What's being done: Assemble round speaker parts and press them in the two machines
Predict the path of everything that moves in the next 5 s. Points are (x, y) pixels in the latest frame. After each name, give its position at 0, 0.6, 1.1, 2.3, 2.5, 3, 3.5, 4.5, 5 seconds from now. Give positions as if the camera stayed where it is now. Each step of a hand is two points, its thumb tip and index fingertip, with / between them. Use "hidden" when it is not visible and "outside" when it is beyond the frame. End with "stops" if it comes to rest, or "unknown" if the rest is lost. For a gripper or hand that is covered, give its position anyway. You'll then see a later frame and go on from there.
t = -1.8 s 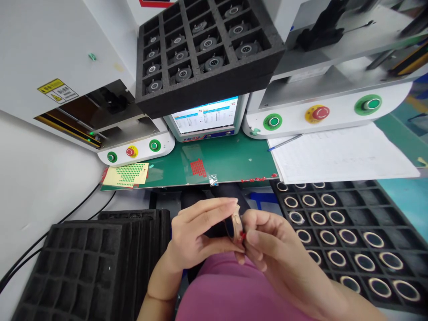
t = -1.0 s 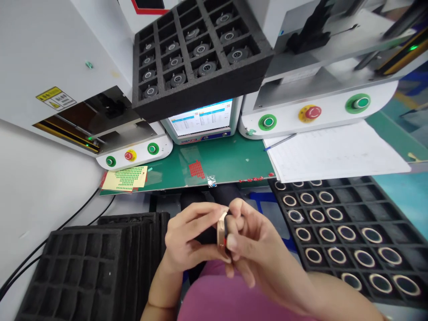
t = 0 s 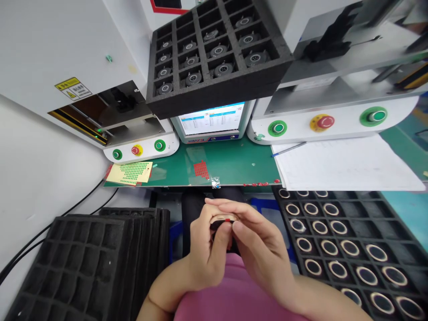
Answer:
round black part with rose-gold rim: (223, 223) (233, 228) (232, 235) (207, 217) (181, 176) (175, 166) (179, 166) (184, 177) (184, 177)
left hand: (229, 224)/(238, 224) (237, 230)/(247, 228) (229, 224)/(242, 235) (209, 201)/(218, 216) (180, 172)/(191, 175) (182, 166)/(184, 160) (194, 171)/(195, 163) (110, 314)/(120, 295) unknown
right hand: (234, 219)/(222, 210) (237, 218)/(225, 220) (243, 245)/(245, 213) (215, 238)/(219, 229) (213, 179)/(214, 173) (200, 166)/(202, 164) (200, 166)/(202, 163) unknown

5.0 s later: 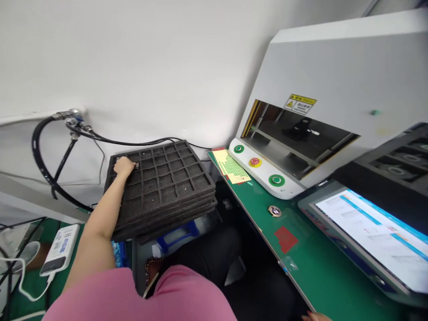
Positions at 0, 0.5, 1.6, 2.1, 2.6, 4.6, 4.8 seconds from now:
round black part with rose-gold rim: (136, 165) (136, 165) (136, 165) (137, 164) (167, 169) (362, 312) (364, 313)

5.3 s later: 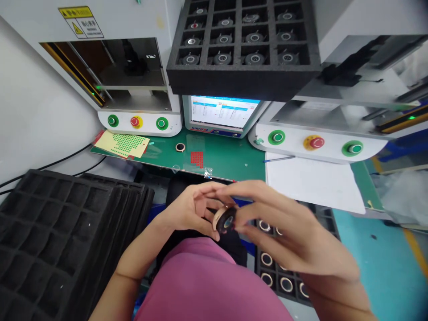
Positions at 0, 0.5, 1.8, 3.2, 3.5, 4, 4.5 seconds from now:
round black part with rose-gold rim: (225, 219) (229, 217) (231, 220) (239, 214) (243, 217) (238, 225) (233, 228)
left hand: (221, 256)/(233, 199) (236, 244)/(238, 197) (236, 253)/(239, 204) (239, 217)/(248, 221) (241, 220)/(249, 222) (230, 204)/(235, 230) (230, 204)/(230, 237)
right hand: (243, 224)/(237, 234) (239, 225)/(239, 235) (233, 229)/(233, 213) (242, 208)/(232, 196) (244, 207)/(233, 205) (230, 248)/(253, 203) (222, 255)/(254, 218)

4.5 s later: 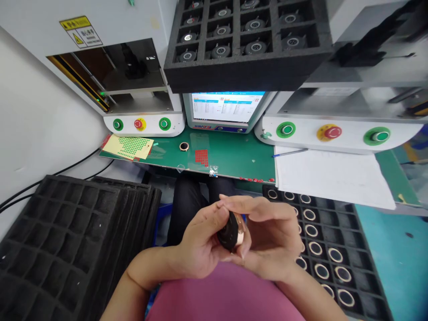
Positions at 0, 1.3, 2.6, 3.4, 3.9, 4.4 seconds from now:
round black part with rose-gold rim: (184, 146) (179, 147) (210, 138) stops
round black part with rose-gold rim: (231, 230) (227, 148) (226, 138) (226, 142) stops
left hand: (231, 204)/(233, 238) (186, 147)/(184, 142) (214, 138)/(212, 133) (213, 140)/(210, 137) stops
right hand: (225, 258)/(256, 219) (223, 146)/(225, 143) (221, 139)/(224, 133) (221, 142)/(224, 137) stops

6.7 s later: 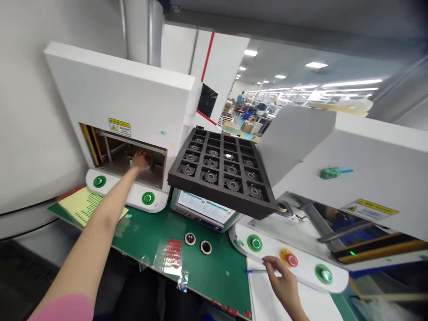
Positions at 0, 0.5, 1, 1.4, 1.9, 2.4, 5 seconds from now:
round black part with rose-gold rim: (191, 239) (191, 239) (191, 239) (191, 239) (190, 236) (152, 183) hidden
round black part with rose-gold rim: (145, 160) (149, 178) (155, 201) (154, 229) stops
round black part with rose-gold rim: (282, 208) (282, 208) (291, 204) (276, 296) (273, 297) stops
right hand: (264, 258)/(262, 261) (284, 204)/(287, 202) (285, 202)/(288, 200) (275, 300)/(272, 290) (205, 249)/(209, 240) (201, 247)/(204, 241) unknown

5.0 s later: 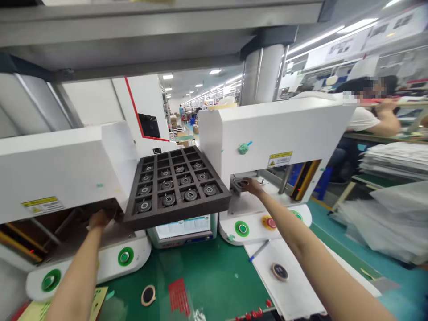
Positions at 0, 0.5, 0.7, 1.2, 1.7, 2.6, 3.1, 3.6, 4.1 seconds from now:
round black part with rose-gold rim: (148, 295) (150, 294) (150, 295) (150, 291) outside outside outside outside outside

